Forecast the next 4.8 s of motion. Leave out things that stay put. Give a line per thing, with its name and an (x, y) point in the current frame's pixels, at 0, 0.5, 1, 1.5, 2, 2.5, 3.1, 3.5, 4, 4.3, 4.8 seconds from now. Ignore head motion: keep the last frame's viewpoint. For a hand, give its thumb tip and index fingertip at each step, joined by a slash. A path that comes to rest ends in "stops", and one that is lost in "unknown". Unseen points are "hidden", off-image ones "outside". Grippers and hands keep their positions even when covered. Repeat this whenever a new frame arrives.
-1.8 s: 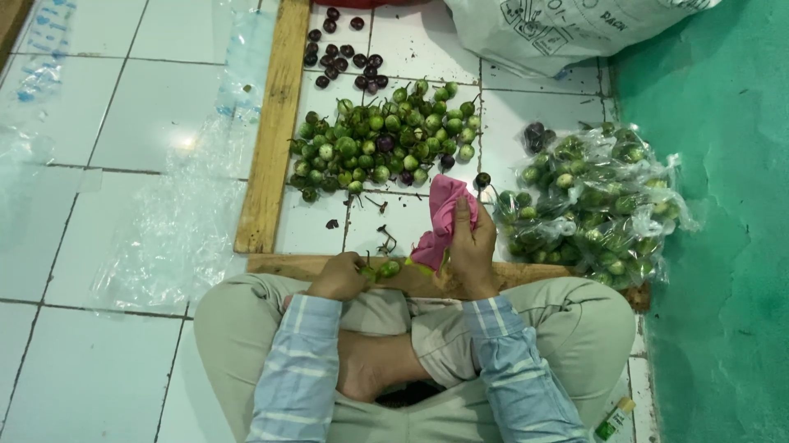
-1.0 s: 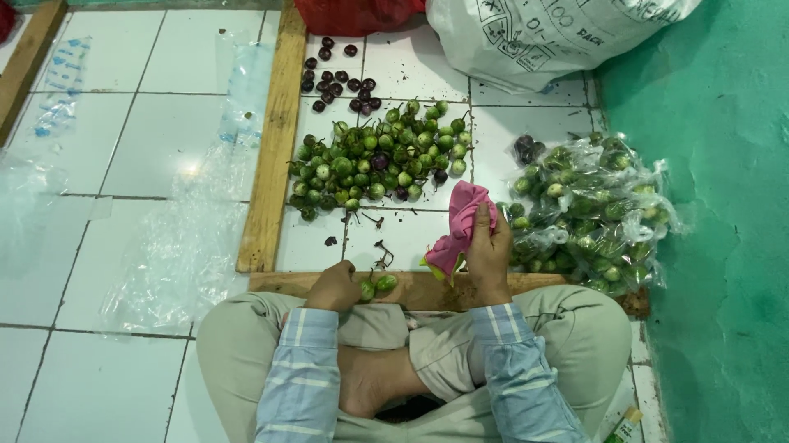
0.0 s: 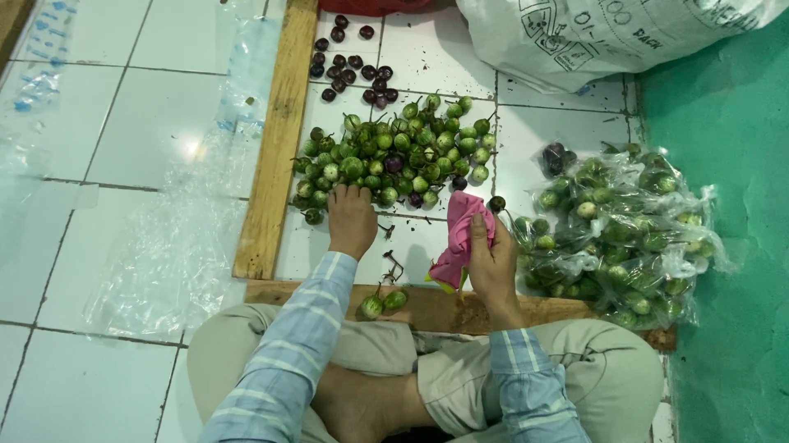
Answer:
pink cloth: (461, 236) (455, 237) (435, 223) (428, 249) (423, 251) (423, 262) (419, 266) (447, 264) (428, 254) stops
small dark green eggplant: hidden hidden (406, 229) (409, 250) (406, 251) (402, 267) (397, 285) (394, 297) hidden hidden hidden
left hand: (368, 210)/(363, 197) (370, 202)/(366, 193) (412, 221)/(415, 229) (415, 243)/(419, 239) (418, 253)/(416, 233) (420, 255)/(422, 247) (412, 255)/(412, 253) (416, 288)/(409, 277) (407, 327)/(412, 316) (408, 320)/(414, 312) (413, 313)/(410, 297)
right hand: (476, 216)/(469, 240) (471, 216)/(462, 243) (432, 243)/(431, 215) (434, 245)/(426, 250) (421, 250)/(422, 250) (426, 247)/(427, 255) (414, 259)/(425, 268) (454, 244)/(451, 262) (424, 273)/(435, 258) (419, 285)/(433, 261) (424, 286)/(437, 261)

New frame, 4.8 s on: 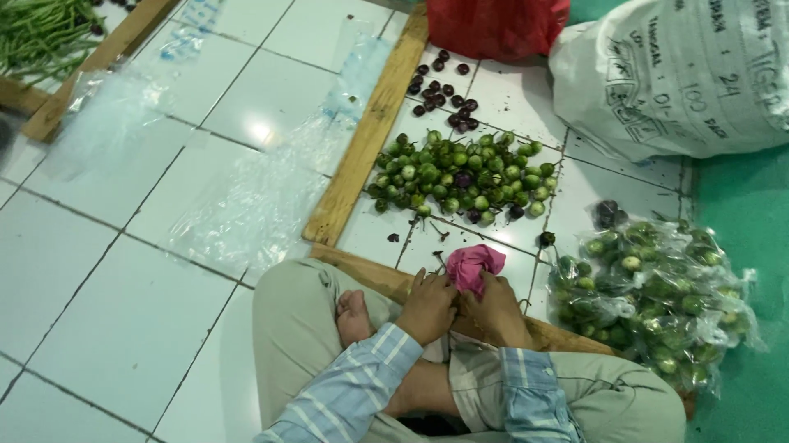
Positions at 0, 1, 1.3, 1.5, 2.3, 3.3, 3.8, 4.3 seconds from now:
small clear plastic bag: hidden hidden (287, 207) (288, 209) (379, 202) (445, 246) (437, 248) (434, 241)
left hand: (453, 312)/(453, 297) (281, 217)/(277, 213) (287, 221)/(292, 215) (285, 221)/(291, 216) (347, 201)/(351, 200) (422, 255)/(430, 245) (421, 241)/(427, 240) (416, 240)/(422, 235)
right hand: (467, 292)/(482, 274) (307, 234)/(312, 231) (298, 221)/(299, 216) (296, 218)/(298, 214) (425, 230)/(416, 218) (459, 276)/(453, 262) (474, 271)/(480, 255) (441, 311)/(448, 300)

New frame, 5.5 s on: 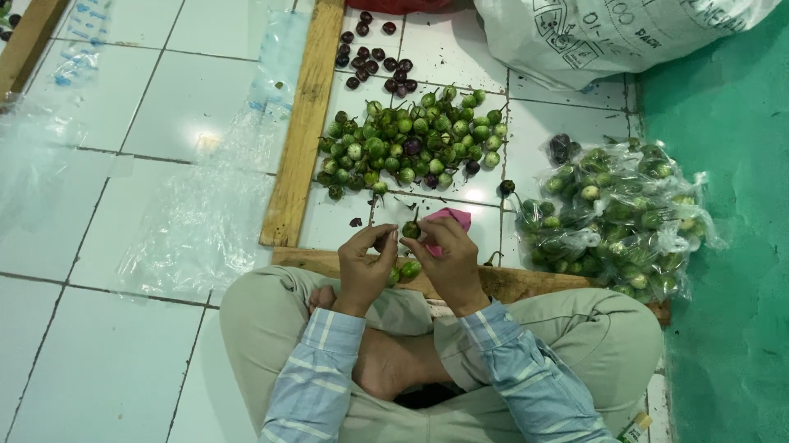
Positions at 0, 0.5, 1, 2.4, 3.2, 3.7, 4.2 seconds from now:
pale green round eggplant: (393, 276) (393, 276) (393, 276) hidden (382, 273) (399, 243) (398, 236)
green round eggplant: (409, 268) (409, 268) (409, 273) (412, 241) hidden hidden hidden
small dark green eggplant: (411, 229) (401, 225) (399, 225) hidden (376, 224) hidden hidden
small clear plastic bag: (398, 226) (395, 226) (395, 223) (408, 238) (380, 223) (392, 237) (392, 234)
left hand: (393, 231)/(398, 226) (374, 223)/(379, 220) (376, 226)/(382, 223) (393, 233)/(397, 230) (359, 225)/(366, 223) (381, 238)/(388, 236) (378, 239)/(388, 238)
right hand: (403, 237)/(417, 229) (427, 238)/(432, 238) (410, 291)/(415, 277) (419, 231)/(430, 242) (384, 291)/(383, 265) (396, 236)/(409, 259) (391, 243)/(394, 226)

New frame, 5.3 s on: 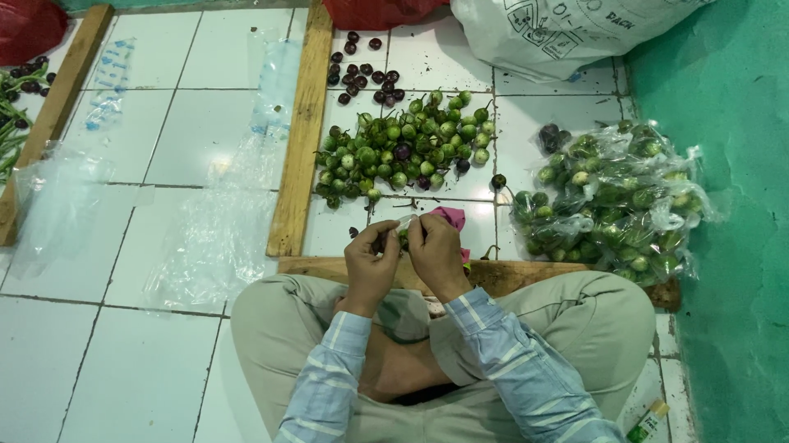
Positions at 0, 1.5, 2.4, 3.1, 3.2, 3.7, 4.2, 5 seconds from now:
small clear plastic bag: (404, 234) (398, 230) (431, 221) (412, 239) (426, 208) (421, 258) (409, 251) (395, 250)
left hand: (390, 234)/(399, 225) (376, 234)/(380, 218) (410, 242)/(424, 244) (395, 235)/(404, 232) (404, 222)/(416, 210) (414, 248)/(423, 246) (397, 248)/(399, 240) (392, 243)/(394, 246)
right hand: (415, 220)/(414, 239) (421, 227)/(415, 217) (494, 182)/(486, 166) (428, 246)/(416, 248) (425, 252)/(404, 241) (416, 235)/(410, 235) (404, 263)/(396, 237) (398, 246)/(396, 228)

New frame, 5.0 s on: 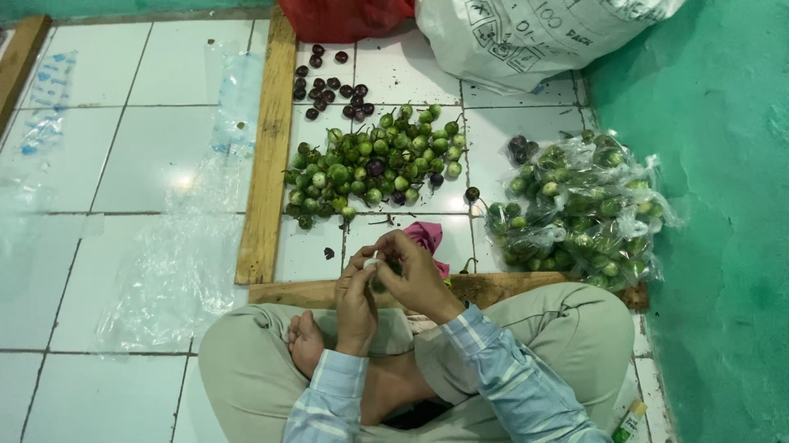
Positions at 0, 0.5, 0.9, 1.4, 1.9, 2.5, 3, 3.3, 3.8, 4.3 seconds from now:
pink cloth: (425, 240) (425, 240) (425, 240) (425, 240) (425, 240) (432, 246) (445, 241) (433, 240) (418, 250) (412, 266)
small clear plastic bag: (375, 269) (377, 288) (423, 243) (582, 207) (581, 207) (578, 193) hidden hidden hidden hidden
left hand: (371, 262)/(374, 264) (358, 259)/(366, 264) (424, 260)/(417, 243) (556, 216)/(532, 198) (527, 239)/(525, 221) (410, 249)/(403, 250) (432, 260)/(421, 254) (403, 249)/(406, 248) (378, 239)/(386, 245) (401, 252)/(404, 245)
right hand: (379, 265)/(376, 247) (386, 276)/(378, 267) (434, 235)/(433, 225) (579, 217)/(587, 211) (569, 216)/(589, 218) (566, 192)/(588, 190) (425, 228)/(430, 237) (415, 228)/(422, 233) (407, 229)/(423, 245) (404, 234)/(396, 235)

